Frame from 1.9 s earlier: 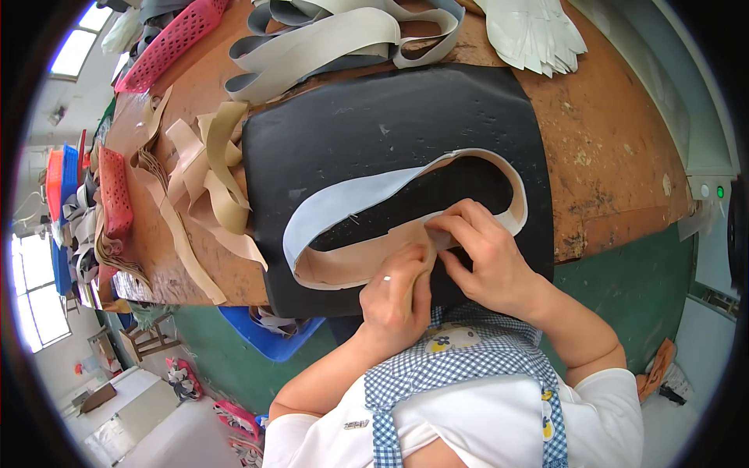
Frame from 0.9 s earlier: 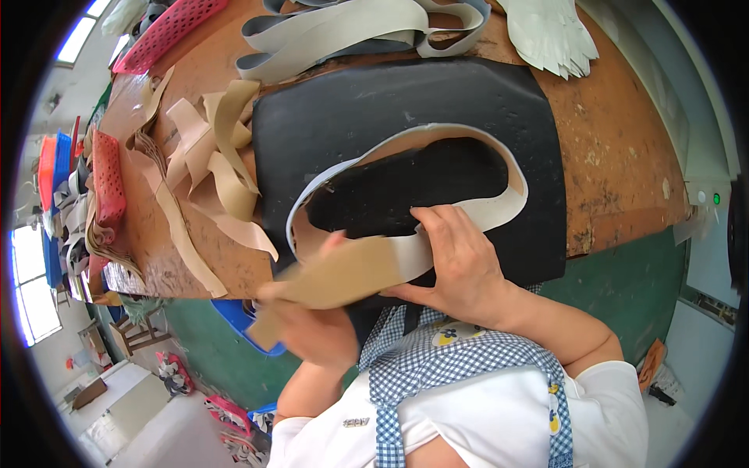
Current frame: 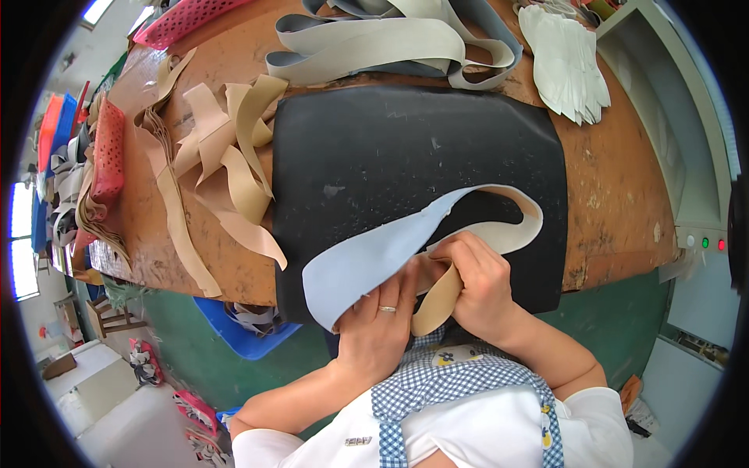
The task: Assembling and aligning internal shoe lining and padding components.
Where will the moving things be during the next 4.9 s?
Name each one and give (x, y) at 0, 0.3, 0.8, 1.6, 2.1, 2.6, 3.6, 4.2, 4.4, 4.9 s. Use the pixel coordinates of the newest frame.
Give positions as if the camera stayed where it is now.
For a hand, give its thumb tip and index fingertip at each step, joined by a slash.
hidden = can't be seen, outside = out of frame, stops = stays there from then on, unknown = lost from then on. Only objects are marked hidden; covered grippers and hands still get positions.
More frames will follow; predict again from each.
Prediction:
light blue shoe upper loop: (372, 252) (373, 252) (378, 263) (386, 260) (386, 261) (388, 263) (371, 248) (380, 257) (379, 257) (394, 269)
tan lining strip: (435, 298) (442, 292) (445, 294) (449, 261) (450, 262) (468, 256) (443, 254) (463, 250) (462, 248) (476, 245)
left hand: (398, 307)/(405, 265) (409, 316)/(412, 278) (408, 320)/(398, 299) (408, 316)/(419, 270) (431, 325)/(427, 261) (451, 314)/(452, 250) (457, 311)/(441, 266) (453, 316)/(451, 255) (453, 317)/(450, 257) (457, 316)/(462, 255)
right hand: (438, 268)/(440, 259) (440, 259)/(450, 255) (440, 257)/(453, 260) (479, 247)/(487, 248) (478, 253)/(486, 253) (487, 246)/(497, 247) (464, 289)/(467, 271) (482, 242)/(498, 233) (478, 241)/(496, 232) (506, 238)/(520, 215)

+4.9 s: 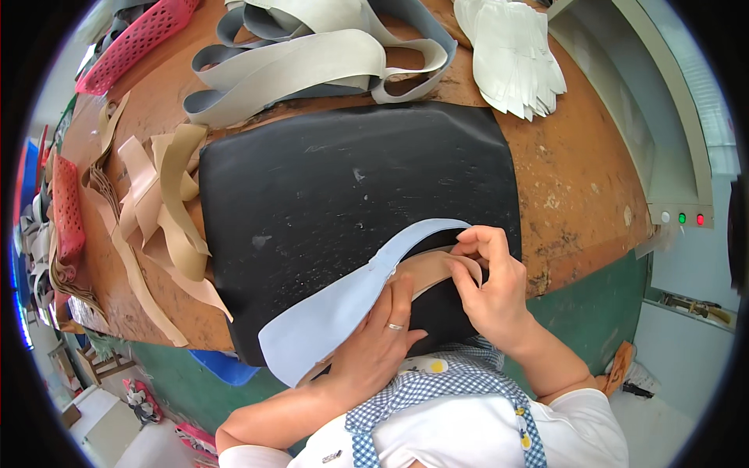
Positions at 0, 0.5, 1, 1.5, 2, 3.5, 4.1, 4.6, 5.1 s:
light blue shoe upper loop: (339, 305) (342, 302) (347, 292) (334, 272) (331, 261) (346, 169) (319, 184) (311, 177) (313, 173)
tan lining strip: (421, 270) (426, 267) (442, 262) (359, 321) (366, 320) (387, 279) (344, 321) (323, 327) (413, 296)
left hand: (414, 339)/(408, 282) (419, 333)/(410, 275) (424, 324)/(418, 264) (444, 314)/(440, 251) (445, 312)/(438, 257) (455, 280)/(473, 241) (420, 300)/(439, 287) (387, 326)/(411, 319) (389, 327)/(407, 316)
right hand: (453, 261)/(465, 236) (449, 258)/(462, 235) (477, 252)/(496, 235) (482, 245)/(500, 224) (481, 239)/(495, 230) (473, 219)/(485, 216) (446, 275)/(448, 252) (422, 290)/(426, 257) (418, 288)/(426, 256)

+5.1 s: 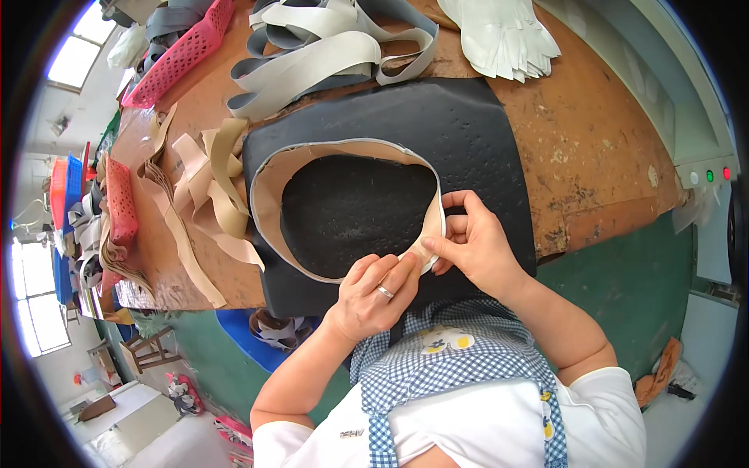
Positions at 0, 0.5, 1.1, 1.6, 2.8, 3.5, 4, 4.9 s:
light blue shoe upper loop: (328, 144) (350, 168) (374, 179) (377, 183) (286, 243) (294, 256) (314, 272) (306, 275)
tan lining strip: (424, 248) (360, 264) (347, 268) (344, 269) (355, 263) (342, 180) (345, 199) (351, 200)
left hand: (404, 281)/(417, 265) (390, 300)/(402, 265) (410, 289)/(415, 263) (408, 292)/(416, 267) (404, 300)/(424, 275) (316, 175)/(307, 176) (336, 191)/(323, 192) (327, 185)/(326, 173)
right hand: (425, 238)/(435, 212) (452, 269)/(438, 258) (452, 270)/(442, 262) (449, 269)/(437, 262) (377, 152)/(382, 143) (352, 163)/(357, 156) (368, 169)/(368, 164) (363, 172)/(354, 168)

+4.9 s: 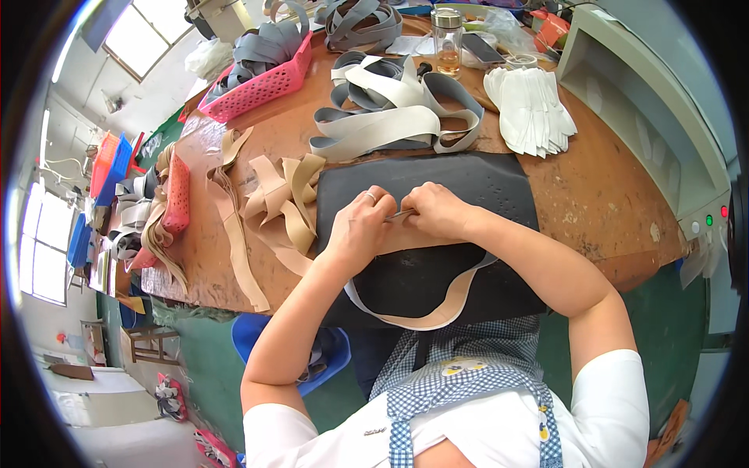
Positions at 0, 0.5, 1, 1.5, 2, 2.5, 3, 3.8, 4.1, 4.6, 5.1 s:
light blue shoe upper loop: (355, 295) (354, 294) (349, 301) (351, 300) (345, 298) (346, 294) (346, 293) (362, 304) (371, 301) (365, 262) (371, 284)
tan lining strip: (404, 239) (407, 237) (409, 243) (412, 248) (403, 245) (400, 242) (392, 240) (399, 230) (399, 217) (412, 167) (462, 231)
left hand: (388, 222)/(390, 213) (389, 223)/(390, 213) (387, 237)/(393, 227) (391, 240)/(392, 230) (384, 224)/(378, 220) (384, 221)/(379, 216) (385, 228)/(386, 217) (377, 231)/(383, 223) (362, 236)/(361, 231) (345, 202)/(332, 194) (447, 226)/(454, 201)
right hand: (416, 219)/(408, 215) (406, 210)/(402, 211) (406, 214)/(406, 214) (402, 220)/(407, 219) (399, 224)/(403, 223) (407, 222)/(409, 219) (408, 231)/(408, 226) (416, 209)/(428, 207) (417, 200)/(433, 192) (457, 197)/(459, 198) (478, 228)/(476, 232)

